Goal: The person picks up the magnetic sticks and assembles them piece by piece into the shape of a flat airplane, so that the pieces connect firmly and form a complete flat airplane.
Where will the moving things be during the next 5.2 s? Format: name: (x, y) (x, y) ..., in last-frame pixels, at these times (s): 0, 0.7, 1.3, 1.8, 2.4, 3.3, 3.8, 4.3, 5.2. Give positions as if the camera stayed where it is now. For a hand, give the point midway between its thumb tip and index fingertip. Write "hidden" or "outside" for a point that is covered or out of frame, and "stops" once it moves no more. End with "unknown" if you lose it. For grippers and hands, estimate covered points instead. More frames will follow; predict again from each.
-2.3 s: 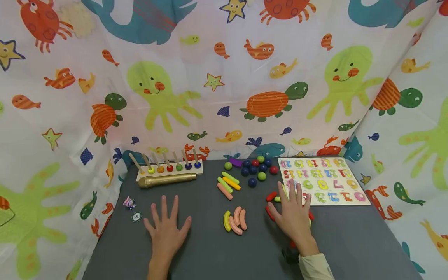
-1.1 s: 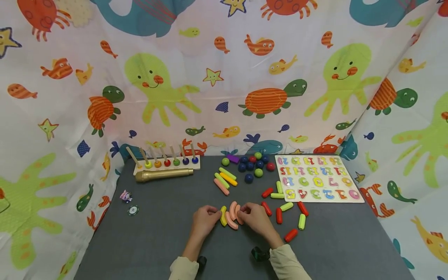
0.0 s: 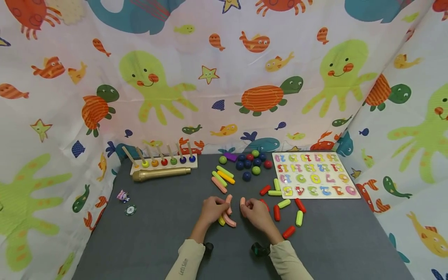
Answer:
pink curved magnetic stick: (243, 204) (236, 195) (222, 198) (220, 205) (215, 201) (191, 209) (163, 212) (157, 211) (158, 211)
pink curved magnetic stick: (228, 204) (207, 202) (210, 213) (207, 215) (202, 216) (183, 228) (159, 233) (153, 230) (154, 232)
left hand: (231, 204) (210, 198) (215, 209) (211, 210) (205, 211) (188, 215) (160, 220) (154, 219) (160, 213)
right hand: (245, 206) (240, 191) (230, 196) (219, 206) (214, 200) (193, 208) (172, 209) (168, 206) (243, 194)

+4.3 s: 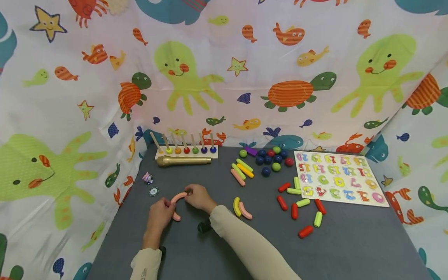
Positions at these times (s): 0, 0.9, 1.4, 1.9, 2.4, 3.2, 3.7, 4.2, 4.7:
short red magnetic stick: (282, 203) (281, 202) (281, 201) (272, 195) (239, 190) (200, 198) (192, 197) stops
right hand: (188, 193) (262, 189) (284, 204) (273, 197) (241, 193) (203, 200) (195, 198) (195, 197) (197, 195)

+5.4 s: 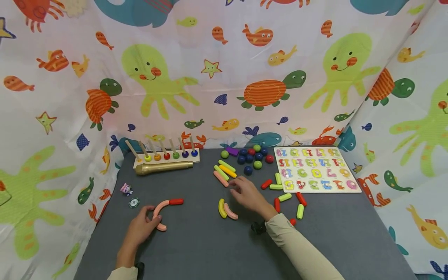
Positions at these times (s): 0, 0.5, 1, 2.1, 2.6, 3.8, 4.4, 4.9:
short red magnetic stick: (266, 184) (266, 184) (264, 183) (223, 193) (192, 210) (172, 227) stops
right hand: (232, 187) (271, 182) (267, 182) (225, 195) (196, 211) (177, 227) (186, 211) (232, 171)

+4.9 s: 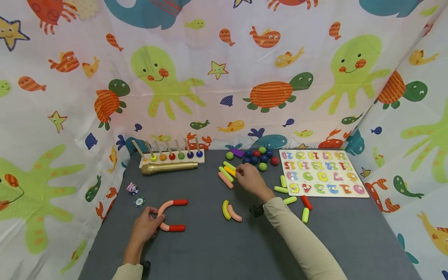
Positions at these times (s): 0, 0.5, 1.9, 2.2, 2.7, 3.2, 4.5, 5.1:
dark blue magnetic ball: (253, 171) (253, 170) (220, 177) (212, 182) (201, 195) (194, 202) stops
left hand: (166, 212) (165, 212) (179, 201) stops
right hand: (237, 172) (253, 170) (221, 175) (213, 179) (202, 192) (195, 200) (195, 197) (213, 184)

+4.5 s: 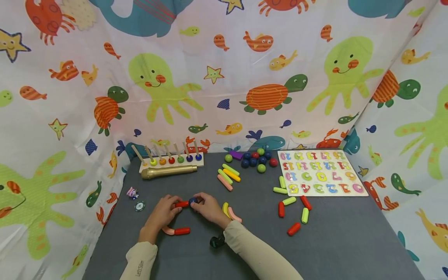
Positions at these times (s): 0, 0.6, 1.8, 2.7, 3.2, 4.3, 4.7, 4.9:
green magnetic ball: (261, 168) (261, 168) hidden (223, 186) (197, 218) (197, 225) stops
left hand: (184, 205) (181, 205) (176, 217) (183, 228) (185, 225) (186, 229) (185, 215) (187, 206)
right hand: (194, 200) (212, 187) (261, 170) (223, 182) (197, 214) (197, 225) stops

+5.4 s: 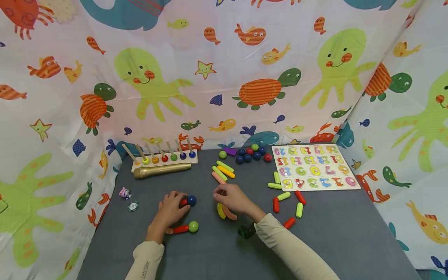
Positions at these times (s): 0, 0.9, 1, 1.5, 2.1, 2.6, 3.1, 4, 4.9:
short red magnetic stick: (276, 205) (276, 205) (275, 201) (267, 197) (221, 190) (194, 188) stops
right hand: (215, 195) (276, 202) (277, 204) (268, 201) (221, 187) (195, 186) (192, 189) (204, 184) (238, 161)

